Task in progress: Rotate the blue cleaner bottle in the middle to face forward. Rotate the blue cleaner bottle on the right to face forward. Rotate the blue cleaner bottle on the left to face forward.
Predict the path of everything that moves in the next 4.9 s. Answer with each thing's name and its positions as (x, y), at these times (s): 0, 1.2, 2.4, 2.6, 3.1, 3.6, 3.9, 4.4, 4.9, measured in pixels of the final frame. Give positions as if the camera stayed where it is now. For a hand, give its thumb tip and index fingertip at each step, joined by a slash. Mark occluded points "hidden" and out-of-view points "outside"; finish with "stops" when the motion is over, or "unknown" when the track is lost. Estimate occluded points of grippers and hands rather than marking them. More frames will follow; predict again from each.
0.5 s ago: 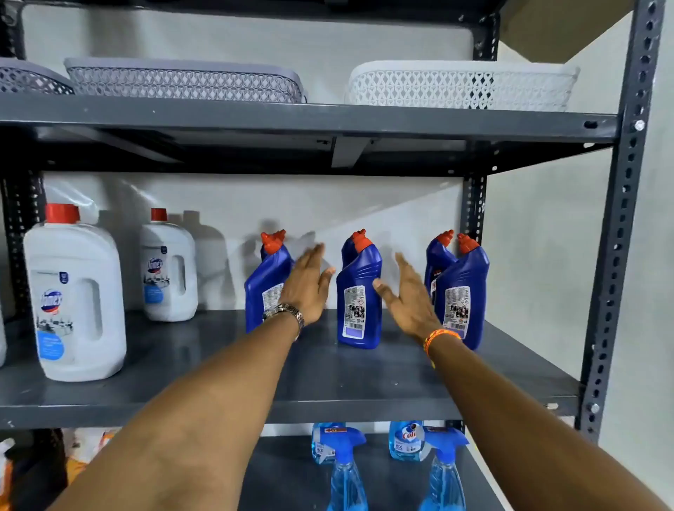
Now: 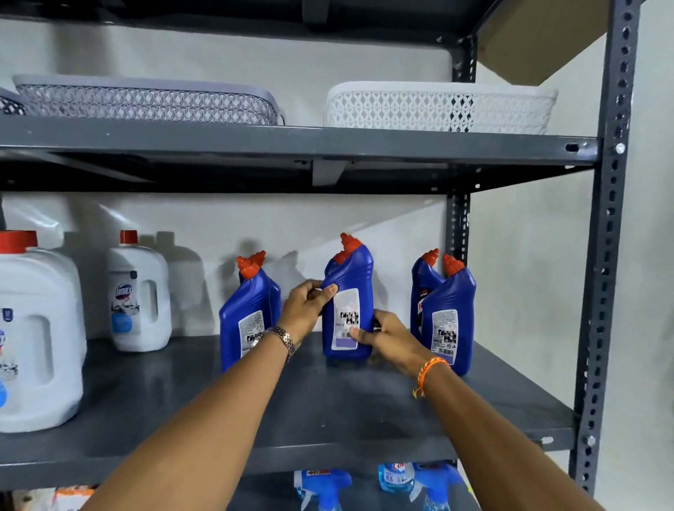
blue Harpic cleaner bottle: (349, 300) (341, 320) stops
blue Harpic cleaner bottle: (448, 319) (448, 319) (457, 290) (458, 268) (458, 298) (457, 317) stops
blue Harpic cleaner bottle: (245, 319) (245, 319) (245, 319) (245, 319) (245, 319) (245, 319) (245, 319) (248, 324) (229, 268)
left hand: (335, 285)/(332, 290) (343, 310)/(339, 300) (450, 266)/(440, 261) (484, 253)/(453, 252) (453, 282)/(444, 262) (448, 304)/(434, 281) (337, 301)/(333, 283) (244, 320)/(238, 314) (249, 252)/(231, 249)
right hand: (349, 332)/(352, 316) (343, 361)/(355, 334) (449, 319)/(454, 301) (444, 315)/(461, 294) (445, 332)/(458, 308) (447, 353)/(466, 331) (439, 321)/(472, 281) (256, 371)/(262, 342) (222, 330)/(250, 302)

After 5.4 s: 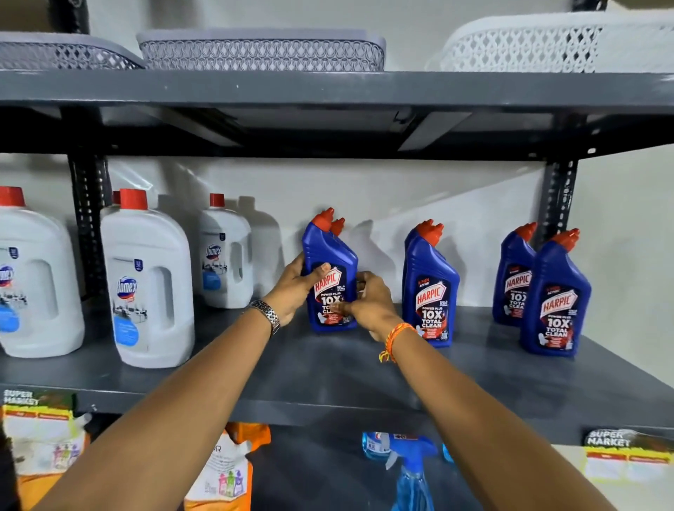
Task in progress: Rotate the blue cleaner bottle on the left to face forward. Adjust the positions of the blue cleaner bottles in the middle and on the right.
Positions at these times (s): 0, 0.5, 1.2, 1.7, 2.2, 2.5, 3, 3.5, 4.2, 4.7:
blue Harpic cleaner bottle: (430, 291) (430, 291) (430, 291) (430, 291) (429, 290) (440, 299) (456, 293) (440, 313) stops
blue Harpic cleaner bottle: (555, 299) (555, 299) (555, 299) (555, 299) (555, 299) (555, 299) (555, 299) (555, 299) (578, 315) (595, 325)
blue Harpic cleaner bottle: (331, 277) (330, 287) (318, 311) stops
left hand: (330, 269)/(329, 256) (323, 298)/(320, 298) (308, 328)/(307, 323) (306, 332)/(296, 308) (412, 316)/(408, 308) (422, 327)/(420, 316) (443, 320)/(438, 303) (560, 314)/(561, 307) (557, 332)/(547, 329) (575, 342)/(568, 336)
right hand: (331, 310)/(348, 284) (333, 323)/(342, 305) (323, 353)/(334, 325) (382, 324)/(406, 298) (447, 313)/(448, 302) (458, 322)/(457, 309) (479, 314)/(478, 296) (584, 309)/(585, 306) (611, 331)/(590, 329) (630, 342)/(607, 335)

